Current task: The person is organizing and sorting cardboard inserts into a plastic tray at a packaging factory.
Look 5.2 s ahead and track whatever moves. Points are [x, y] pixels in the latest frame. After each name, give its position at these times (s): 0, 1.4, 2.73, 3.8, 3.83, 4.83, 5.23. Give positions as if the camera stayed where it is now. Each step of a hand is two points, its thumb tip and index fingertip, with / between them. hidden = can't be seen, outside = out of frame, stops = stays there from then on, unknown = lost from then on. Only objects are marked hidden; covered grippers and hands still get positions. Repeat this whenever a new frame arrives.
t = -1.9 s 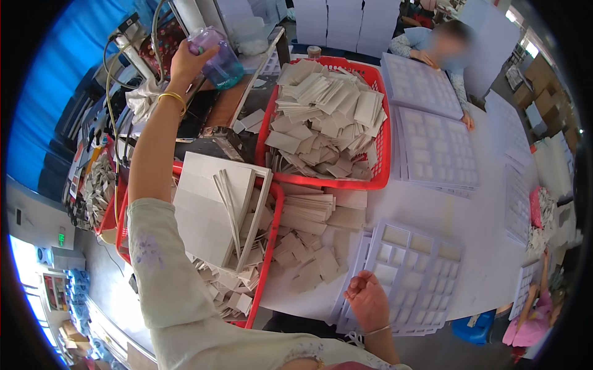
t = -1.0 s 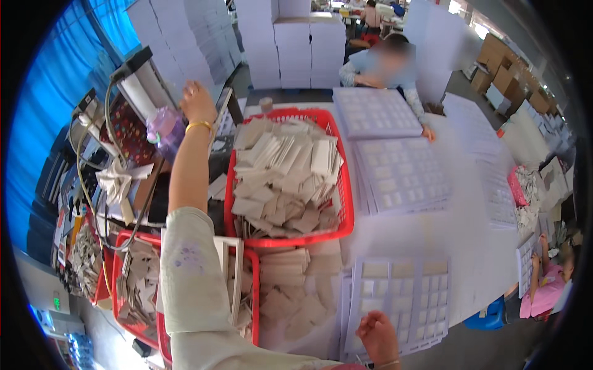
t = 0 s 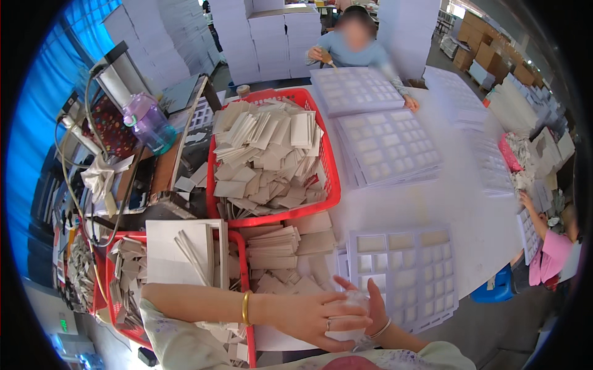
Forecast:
clear plastic jar of white pieces: [352, 319] [380, 355] [364, 346] [362, 335] [361, 334] [364, 341] [354, 340]
translucent round jar lid: [345, 316] [375, 367] [341, 354] [338, 345] [338, 344] [341, 353] [330, 349]
left hand: [333, 331]/[352, 333] outside outside/[338, 341] [328, 362]/[331, 333] [330, 362]/[332, 334] outside/[336, 349] [320, 369]/[328, 336]
right hand: [373, 277]/[340, 280] [401, 346]/[387, 342] outside/[392, 339] [360, 360]/[387, 324] [360, 360]/[388, 324] [370, 366]/[381, 325] [357, 369]/[389, 333]

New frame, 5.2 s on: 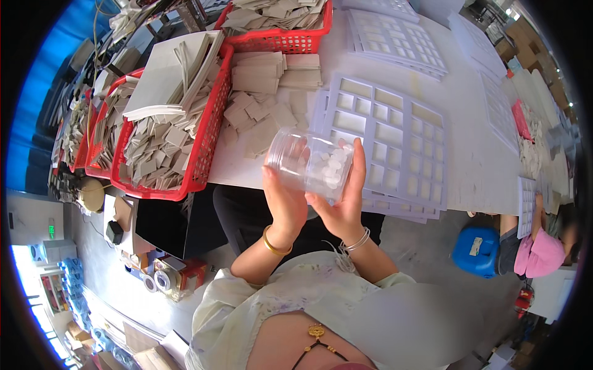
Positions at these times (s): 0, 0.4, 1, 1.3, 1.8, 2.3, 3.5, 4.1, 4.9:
clear plastic jar of white pieces: [314, 164] [312, 164] [322, 155] [329, 151] [320, 156] [326, 157] [312, 152] [324, 152] [315, 155]
translucent round jar lid: [281, 155] [277, 156] [292, 149] [302, 147] [294, 151] [300, 153] [285, 146] [296, 146] [291, 150]
left hand: [258, 167]/[283, 139] [253, 173]/[287, 141] [277, 150]/[297, 133] [289, 152]/[299, 133] [291, 159]/[290, 139] [302, 159]/[293, 138] [286, 156]/[278, 128] [289, 148]/[286, 128] [282, 154]/[283, 136]
right hand: [308, 193]/[357, 141] [304, 200]/[356, 144] [318, 182]/[360, 132] [322, 174]/[356, 135] [317, 174]/[348, 136] [323, 172]/[347, 140] [319, 161]/[334, 136] [322, 161]/[341, 140] [319, 165]/[340, 140]

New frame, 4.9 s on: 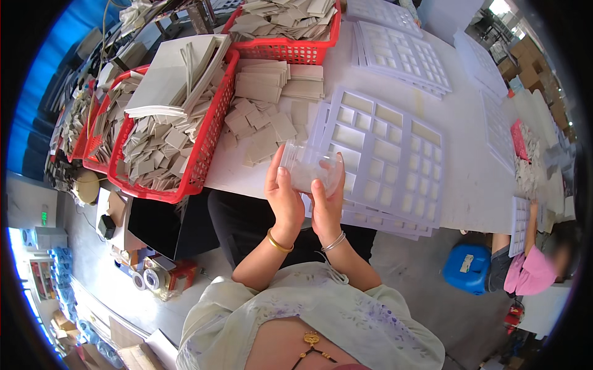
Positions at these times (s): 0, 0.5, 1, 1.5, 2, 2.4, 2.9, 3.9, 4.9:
clear plastic jar of white pieces: [313, 169] [320, 169] [314, 170] [315, 174] [316, 171] [324, 171] [322, 170] [321, 170] [332, 162]
left hand: [280, 166]/[282, 148] [298, 176]/[288, 141] [297, 177]/[283, 144] [290, 168]/[284, 149] [287, 168]/[281, 147] [297, 174]/[292, 147] [297, 170]/[286, 143] [256, 165]/[287, 148] [274, 169]/[307, 154]
right hand: [316, 180]/[339, 155] [327, 178]/[341, 155] [327, 178]/[334, 155] [323, 183]/[339, 159] [323, 179]/[337, 156] [334, 178]/[343, 157] [334, 179]/[341, 157] [339, 178]/[343, 154] [353, 170]/[360, 143]

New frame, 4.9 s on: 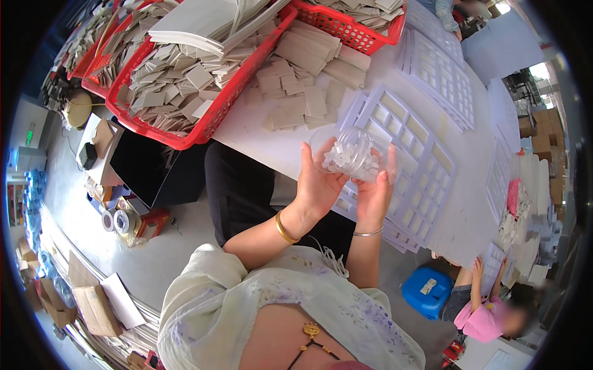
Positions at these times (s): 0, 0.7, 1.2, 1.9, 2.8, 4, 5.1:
clear plastic jar of white pieces: [361, 156] [371, 157] [373, 152] [297, 155] [298, 145] stops
translucent round jar lid: [327, 148] [327, 148] [320, 144] [229, 137] [255, 152] [325, 166] [339, 178]
left hand: [301, 143]/[336, 138] [302, 143]/[339, 139] [296, 136]/[329, 137] [200, 141]/[233, 124] [226, 152]/[263, 139] [294, 157]/[336, 154] [312, 164]/[353, 171]
right hand: [385, 172]/[391, 147] [391, 172]/[398, 148] [391, 168]/[383, 145] [315, 160]/[275, 155] [314, 167]/[277, 171] [373, 177]/[377, 174] [354, 181]/[357, 176]

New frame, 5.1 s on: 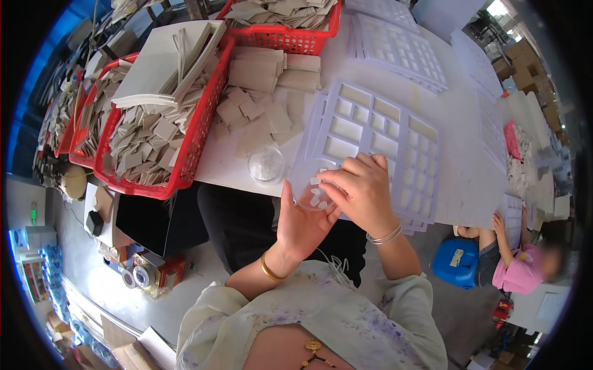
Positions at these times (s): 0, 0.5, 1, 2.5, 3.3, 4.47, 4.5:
clear plastic jar of white pieces: [267, 166] [267, 166] [267, 166] [267, 166] [267, 166] [316, 164] [315, 165]
translucent round jar lid: [313, 186] [308, 187] [303, 185] [295, 183] [222, 164] [262, 144] [262, 145]
left hand: [284, 181]/[324, 176] [280, 181]/[317, 181] [276, 179]/[314, 173] [262, 181]/[299, 170] [197, 173]/[225, 152] [230, 150]/[265, 126] [230, 151]/[265, 127]
right hand: [326, 185]/[325, 179] [318, 186]/[321, 183] [391, 351]/[388, 348] [330, 209]/[334, 204] [262, 187]/[283, 149] [308, 186]/[336, 144] [307, 187]/[335, 145]

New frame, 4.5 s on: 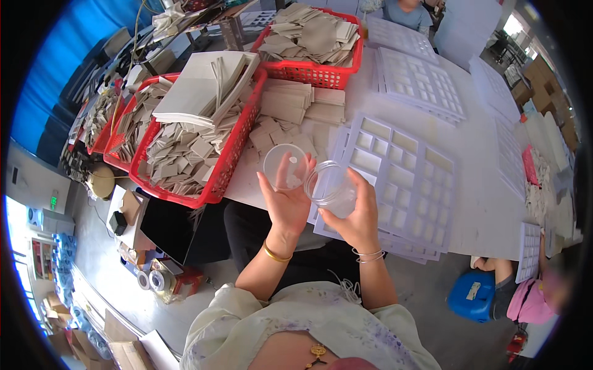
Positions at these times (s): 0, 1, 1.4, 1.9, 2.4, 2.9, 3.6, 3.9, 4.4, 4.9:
clear plastic jar of white pieces: [332, 188] [341, 190] [343, 190] [348, 189] [342, 201] [335, 230] [345, 227] [343, 205] [346, 196] [371, 182]
translucent round jar lid: [286, 167] [331, 174] [332, 172] [329, 171] [343, 169] [333, 208] [331, 214] [315, 189] [326, 173] [349, 149]
left hand: [257, 171]/[290, 152] [340, 197]/[319, 145] [342, 197]/[322, 145] [339, 188]/[315, 147] [320, 186]/[330, 132] [333, 234]/[347, 178] [325, 241]/[360, 216] [324, 197]/[335, 167] [340, 167]/[337, 145] [346, 180]/[407, 154]
right hand: [325, 209]/[351, 171] [320, 204]/[351, 165] [321, 205]/[355, 163] [325, 197]/[361, 163] [350, 206]/[344, 168] [339, 230]/[336, 182] [356, 198]/[326, 190] [337, 201]/[351, 182] [345, 197]/[356, 177] [395, 167]/[366, 153]

